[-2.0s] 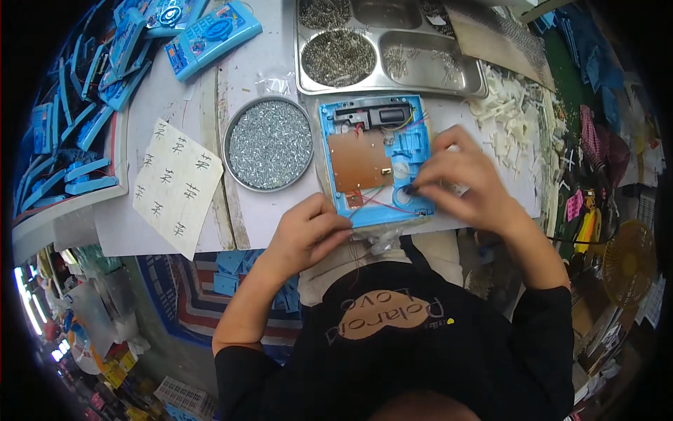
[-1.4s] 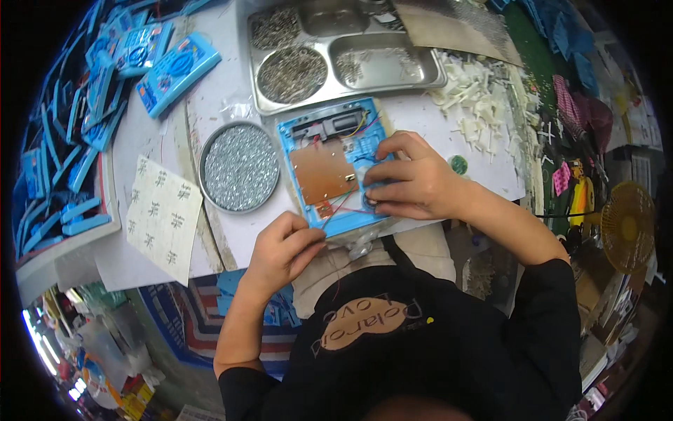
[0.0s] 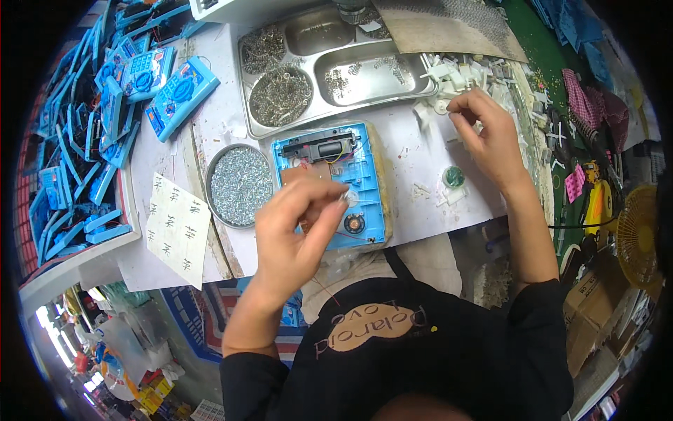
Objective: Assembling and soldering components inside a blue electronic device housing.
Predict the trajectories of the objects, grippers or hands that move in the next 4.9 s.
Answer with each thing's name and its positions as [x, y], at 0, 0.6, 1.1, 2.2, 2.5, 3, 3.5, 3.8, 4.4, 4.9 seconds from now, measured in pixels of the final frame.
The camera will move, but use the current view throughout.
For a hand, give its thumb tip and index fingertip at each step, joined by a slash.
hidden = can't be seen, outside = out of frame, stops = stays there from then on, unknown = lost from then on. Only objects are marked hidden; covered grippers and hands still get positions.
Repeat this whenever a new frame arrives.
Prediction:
white plastic lever piece: [442, 107] [409, 142] [371, 257] [431, 198] [381, 195] [363, 196] stops
left hand: [338, 206]/[337, 189] [346, 245]/[351, 232] [363, 249]/[378, 256] [369, 202]/[364, 198] [319, 195]/[312, 192] [328, 195]/[317, 195] [327, 200]/[319, 198] [327, 209]/[320, 199] [323, 209]/[321, 203] [335, 202]/[335, 194]
right hand: [451, 118]/[454, 109] [412, 157]/[408, 141] [403, 261]/[385, 260] [441, 207]/[432, 180] [406, 201]/[400, 184] [389, 204]/[379, 187] [392, 200]/[383, 188] [488, 113]/[487, 97] [471, 83]/[480, 83] [486, 93]/[488, 78]

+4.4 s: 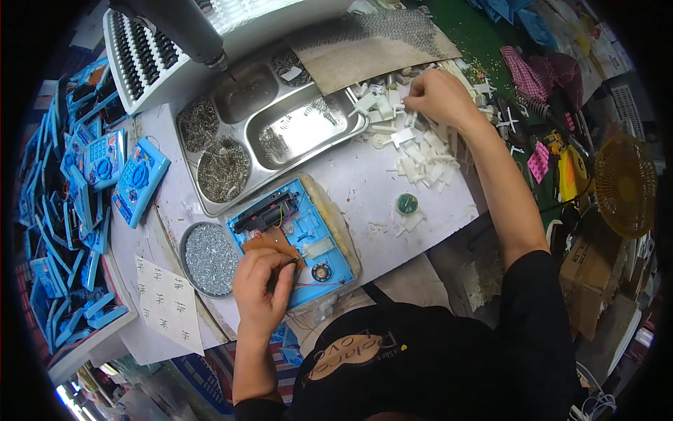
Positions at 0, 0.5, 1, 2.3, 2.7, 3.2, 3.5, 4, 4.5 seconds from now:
small silver motor: hidden [423, 99] [415, 160] hidden [410, 195] [383, 246] [362, 255] [365, 266] [353, 278]
left hand: [289, 266]/[285, 262] [295, 263]/[291, 256] [402, 169]/[391, 178] [446, 88]/[441, 81] [340, 281]/[341, 273] [356, 275]/[345, 259] [355, 277]/[340, 257] [349, 279]/[340, 268] [339, 288]/[330, 283]
right hand: [407, 98]/[418, 94] [425, 103]/[425, 86] [418, 179]/[416, 142] [431, 207]/[419, 182] [421, 200]/[404, 186] [387, 263]/[366, 229] [366, 274]/[343, 244] [367, 276]/[347, 243] [372, 284]/[352, 280]

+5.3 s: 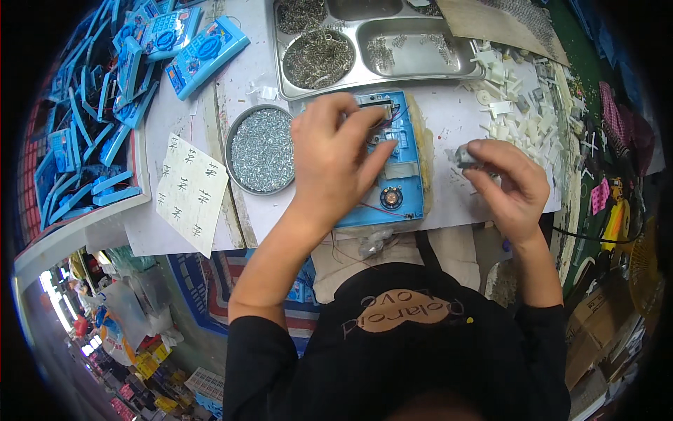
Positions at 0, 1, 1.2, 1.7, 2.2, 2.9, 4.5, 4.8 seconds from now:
small silver motor: [467, 157] [402, 141] stops
left hand: [381, 144]/[380, 120] [353, 163]/[352, 153] [355, 173]/[359, 164] [355, 177]/[363, 163] [332, 170]/[334, 154] [324, 139]/[305, 121] [383, 153]/[383, 147] [384, 154]/[384, 147]
right hand: [466, 175]/[471, 150] [411, 147]/[411, 130] [412, 146]/[410, 129] [410, 140]/[406, 121] [385, 144]/[387, 133] [396, 138]/[390, 128] [634, 254]/[636, 238] [501, 207]/[500, 182]

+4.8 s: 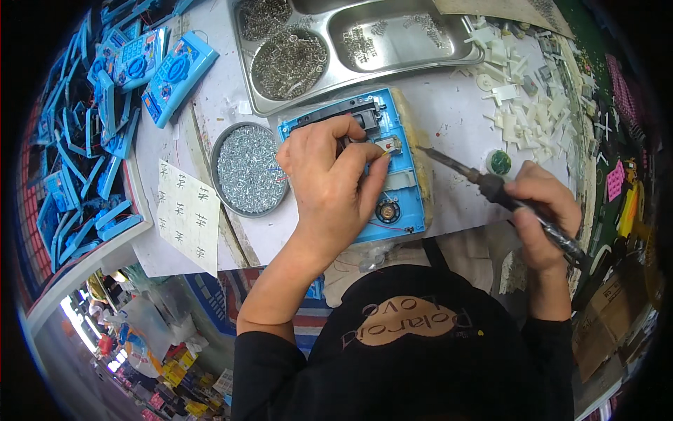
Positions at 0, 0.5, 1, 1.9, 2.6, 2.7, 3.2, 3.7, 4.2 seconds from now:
black soldering iron: [494, 188] [472, 185] [483, 186] [511, 187] [497, 181] [484, 179] [469, 179] [462, 179] [488, 181]
left hand: [376, 162]/[373, 156] [377, 163]/[375, 155] [376, 165]/[374, 154] [373, 164]/[373, 154] [372, 155]/[379, 144] stops
right hand: [511, 217]/[509, 187] [487, 210]/[485, 181] [498, 213]/[498, 184] [517, 221]/[527, 189] [506, 210]/[512, 179] [495, 209]/[501, 176] [483, 206]/[485, 177] [477, 206]/[475, 184] [498, 209]/[502, 184]

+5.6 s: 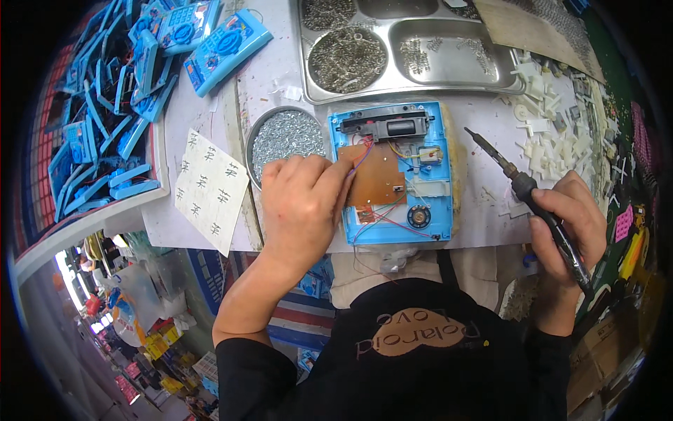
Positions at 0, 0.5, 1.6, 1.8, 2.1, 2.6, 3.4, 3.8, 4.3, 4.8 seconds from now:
black soldering iron: [526, 188] [516, 153] [491, 153] [477, 187] [461, 191] [457, 188] [459, 189] [480, 197] [474, 192] [465, 188]
red and blue wire pair: [363, 156] [395, 148] [396, 144] [392, 143] stops
left hand: [346, 177]/[346, 164] [382, 154]/[379, 145] [386, 157]/[382, 155] [383, 154]/[377, 154] stops
right hand: [530, 221]/[539, 191] [513, 207]/[521, 163] [487, 196]/[498, 158] [478, 216]/[483, 190] [467, 213]/[464, 195] [464, 211]/[461, 193] [466, 213]/[462, 193] [483, 221]/[486, 201] [480, 214]/[480, 197] [475, 209]/[472, 192]

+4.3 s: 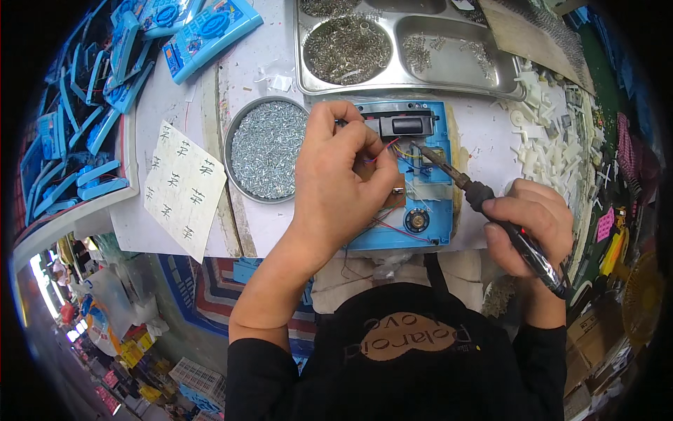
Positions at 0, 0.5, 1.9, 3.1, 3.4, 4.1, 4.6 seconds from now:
black soldering iron: [481, 197] [472, 192] [486, 198] [462, 180] [473, 192] [506, 202] [531, 185]
red and blue wire pair: [389, 143] [390, 143] [389, 143] [383, 144] [382, 145] [379, 144] [374, 143]
left hand: [381, 154]/[373, 153] [381, 154]/[373, 153] [380, 153]/[372, 151] [381, 149]/[372, 147] [383, 148]/[373, 148] [384, 151]/[370, 146] [413, 197]/[419, 184]
right hand: [485, 218]/[490, 202] [479, 214]/[482, 197] [490, 221]/[496, 203] [469, 202]/[470, 181] [478, 214]/[483, 193] [508, 228]/[518, 205] [526, 224]/[542, 188]

